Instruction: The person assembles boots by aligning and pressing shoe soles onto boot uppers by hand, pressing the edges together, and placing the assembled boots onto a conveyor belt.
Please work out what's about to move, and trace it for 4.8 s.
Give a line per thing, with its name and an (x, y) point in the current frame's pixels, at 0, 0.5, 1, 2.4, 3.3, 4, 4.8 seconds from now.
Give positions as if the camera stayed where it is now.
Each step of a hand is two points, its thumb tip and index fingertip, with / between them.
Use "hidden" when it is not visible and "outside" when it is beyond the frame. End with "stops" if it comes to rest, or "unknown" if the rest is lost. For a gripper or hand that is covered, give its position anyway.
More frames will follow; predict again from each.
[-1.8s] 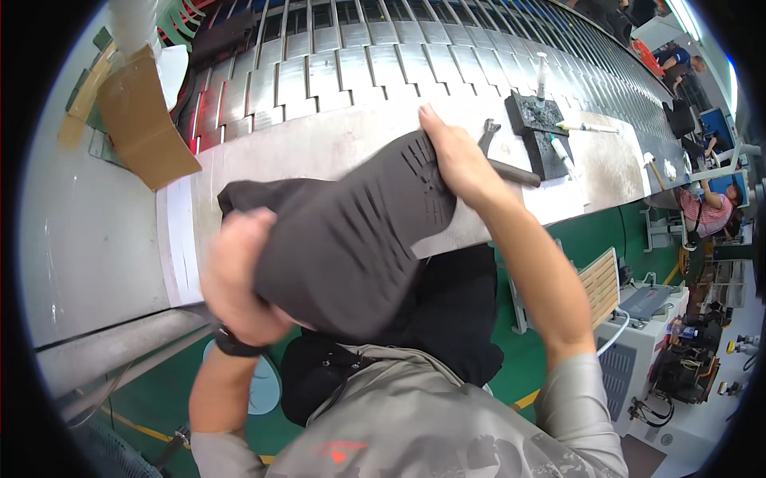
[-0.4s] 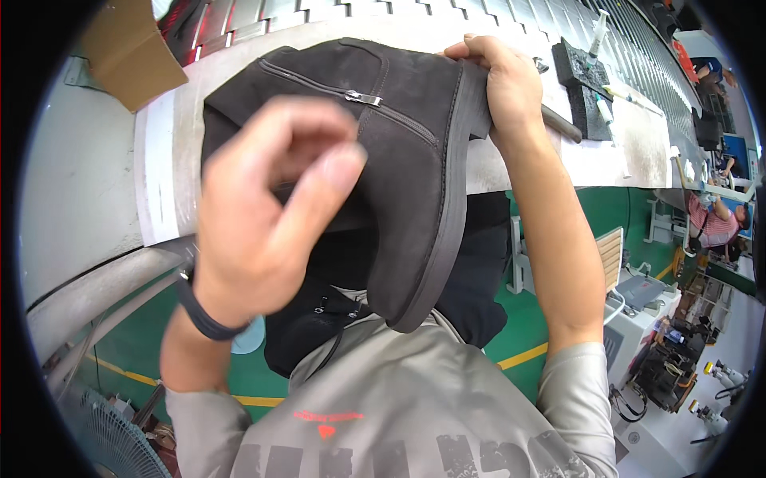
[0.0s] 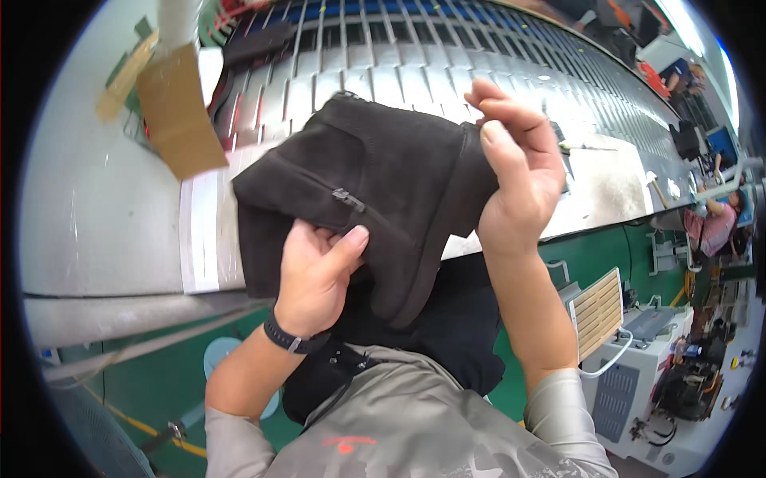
black suede zip boot: (365, 191) (396, 185) (407, 230) (447, 311) (470, 267) (449, 51) (429, 38)
left hand: (358, 222)/(347, 185) (314, 223)/(324, 158) (264, 135)/(347, 114) (383, 245)/(401, 193) (403, 129)/(429, 155) (330, 99)/(340, 105) (360, 128)/(361, 132)
right hand: (490, 118)/(490, 94) (560, 206)/(542, 132) (497, 360)/(549, 255) (388, 317)/(418, 298) (430, 348)/(458, 300) outside (478, 146)/(479, 141)

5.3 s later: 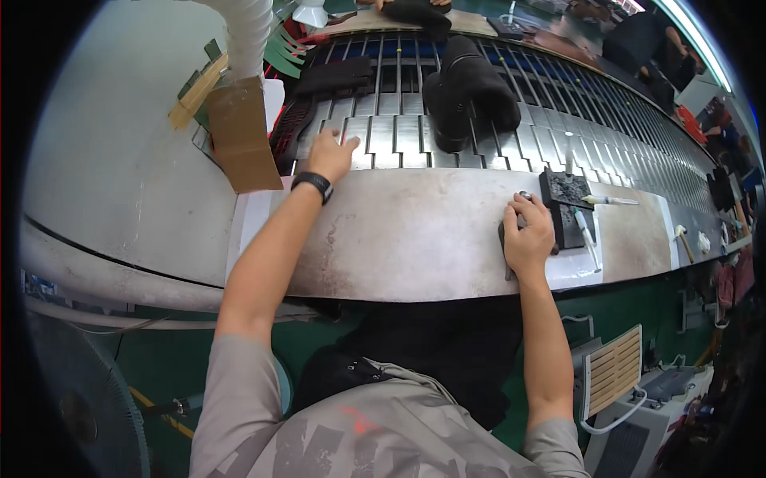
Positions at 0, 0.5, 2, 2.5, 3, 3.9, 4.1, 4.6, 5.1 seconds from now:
black rubber sole: (293, 129) (294, 124) (376, 221) (376, 221) (376, 221) (376, 221) (376, 221) (376, 221) (370, 215)
black suede boot upper: (335, 78) (335, 78) (316, 84) (331, 89) (335, 45) (487, 368) (466, 352) (469, 362) (468, 352)
left hand: (356, 135)/(334, 129) (297, 143)/(268, 138) (294, 56)/(268, 60) (304, 77)/(291, 59) (316, 63)/(276, 48) (433, 373)/(423, 312) (450, 328)/(434, 240) (461, 335)/(466, 284) (379, 137)/(376, 131)
right hand: (510, 206)/(512, 201) (490, 225)/(496, 217) (505, 244)/(508, 238) (493, 230)/(496, 222) (479, 301)/(483, 296) (461, 354)/(436, 360) (482, 329)/(446, 333) (468, 318)/(441, 318) (474, 320)/(440, 320)

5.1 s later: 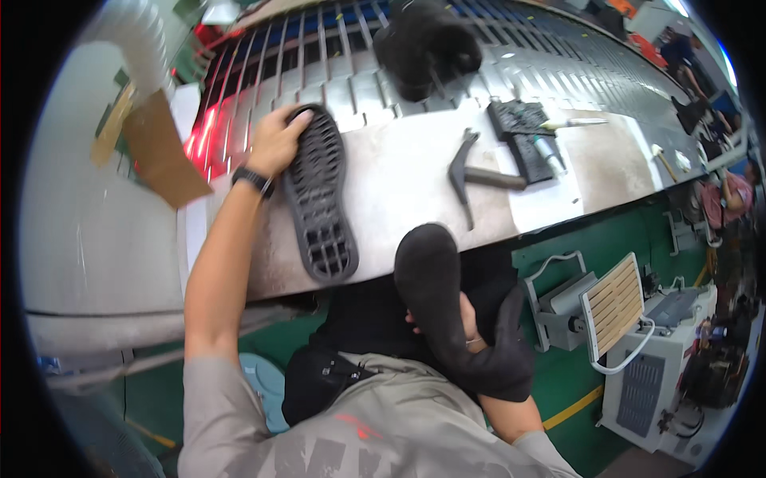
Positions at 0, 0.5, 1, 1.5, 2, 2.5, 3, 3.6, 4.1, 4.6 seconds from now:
black rubber sole: (318, 194) (329, 300) (324, 275) (316, 277) (329, 278) (333, 277) (341, 260) (356, 262) (353, 270) (376, 244)
black suede boot upper: (455, 317) (453, 320) (461, 324) (402, 362) (376, 357) (377, 353) (377, 345) (379, 346) (405, 332) (413, 327)
left hand: (307, 110)/(305, 105) (281, 280)/(315, 259) (222, 236)/(312, 192) (248, 373)/(329, 220) (312, 368)/(334, 232) (317, 362)/(341, 233) (333, 328)/(350, 216) (348, 316)/(358, 226) (348, 276)/(360, 208) (371, 275)/(361, 219)
right hand: (453, 282)/(416, 289) (451, 284)/(416, 289) (455, 308)/(413, 318) (400, 324)/(378, 323) (399, 324)/(383, 314) (398, 326)/(387, 306) (391, 333)/(385, 304) (379, 335)/(387, 294) (402, 305)/(393, 309) (382, 325)/(373, 325)

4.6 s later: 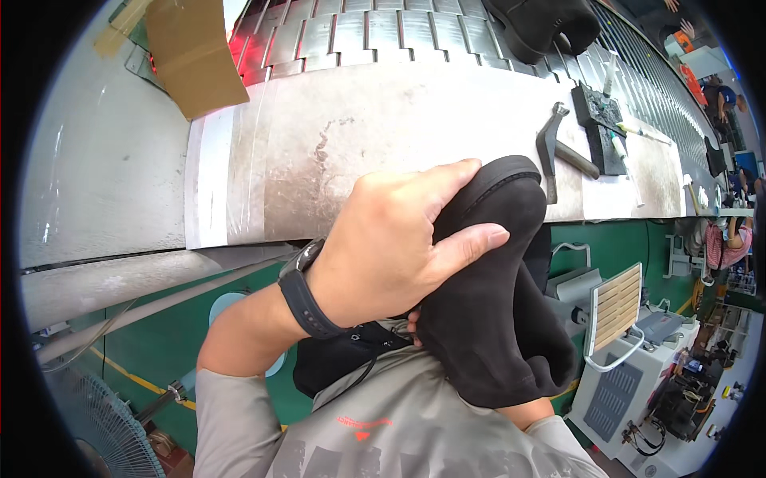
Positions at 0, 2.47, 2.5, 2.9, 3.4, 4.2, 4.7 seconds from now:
black rubber sole: (467, 197) (566, 132) (574, 119) (526, 73) (546, 86) (531, 82) (494, 83)
black suede boot upper: (488, 299) (512, 303) (510, 288) (451, 146) (475, 124) (473, 131) (431, 157)
left hand: (477, 235)/(474, 165) (530, 246)/(489, 24) (532, 231)/(463, 2) (494, 127)/(457, 28) (502, 142)/(451, 24) (495, 133)/(446, 18) (462, 125)/(426, 21)
right hand: (434, 289)/(419, 287) (531, 275)/(484, 255) (533, 266)/(486, 240) (469, 193)/(520, 136) (524, 25)/outside (532, 18)/(554, 15) (477, 86)/(484, 60)

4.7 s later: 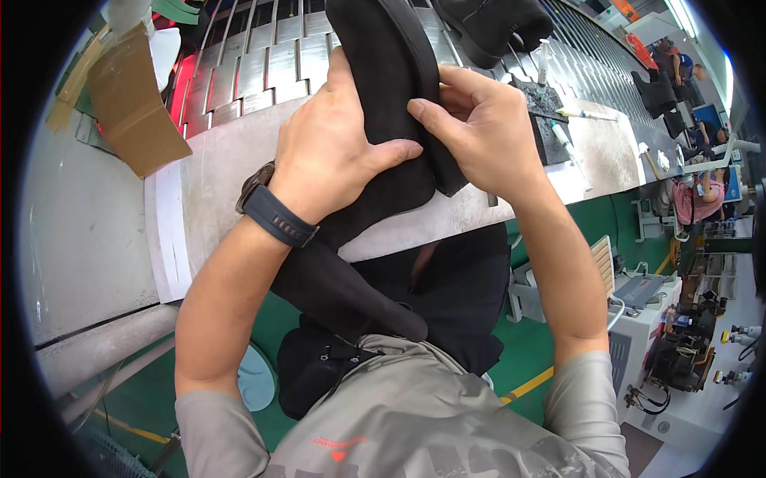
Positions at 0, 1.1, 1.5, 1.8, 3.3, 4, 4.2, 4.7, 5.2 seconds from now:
black rubber sole: (431, 96) (432, 89) (426, 84) (440, 82) (365, 159) (437, 107) (437, 119) (432, 152) (461, 131)
black suede boot upper: (377, 179) (383, 147) (384, 139) (391, 134) (299, 252) (323, 189) (323, 193) (327, 180) (349, 173)
left hand: (403, 142)/(358, 43) (399, 155)/(345, 48) (400, 155)/(342, 51) (410, 165)/(346, 55) (238, 182)/(247, 120) (402, 133)/(310, 61) (427, 148)/(333, 55) (408, 122)/(351, 64) (389, 117)/outside
right hand: (413, 104)/(419, 73) (423, 35)/(428, 50) (406, 30)/(447, 54) outside/(433, 50) (473, 274)/(489, 178) (423, 134)/(423, 148) (421, 149)/(424, 138) (411, 211)/(425, 125) outside

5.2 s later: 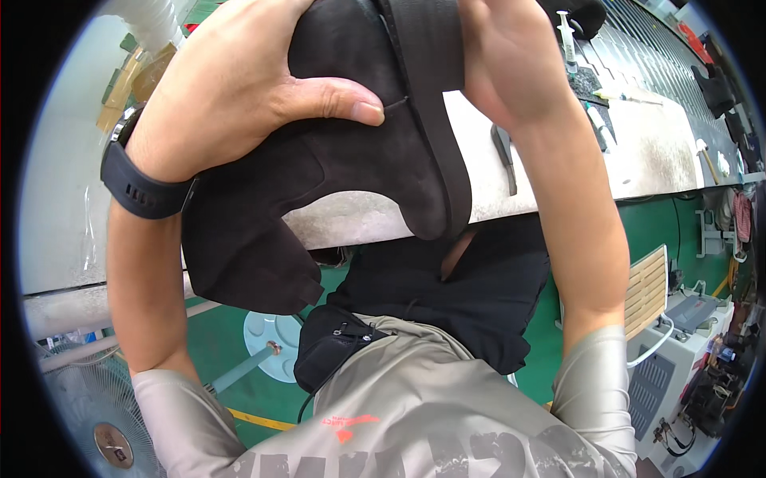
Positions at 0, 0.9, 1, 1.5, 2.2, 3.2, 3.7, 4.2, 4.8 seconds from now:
black rubber sole: (438, 108) (439, 89) (445, 88) (512, 102) (494, 276) (497, 241) (422, 185) (413, 218) (414, 203)
black suede boot upper: (323, 155) (347, 124) (354, 110) (460, 155) (435, 312) (446, 267) (338, 209) (325, 222) (325, 217)
left hand: (351, 101)/outside (373, 138)/(332, 12) (378, 148)/(334, 12) (405, 213)/(398, 1) (411, 362)/(396, 255) (356, 321)/(384, 189) (388, 281)/(370, 205) (417, 294)/(346, 211) (401, 290)/(361, 221)
right hand: outside outside outside (574, 62)/outside (527, 330)/(526, 300) (546, 434)/(538, 305) (404, 292)/(438, 212) (425, 248)/(385, 226) (419, 243)/(388, 225)

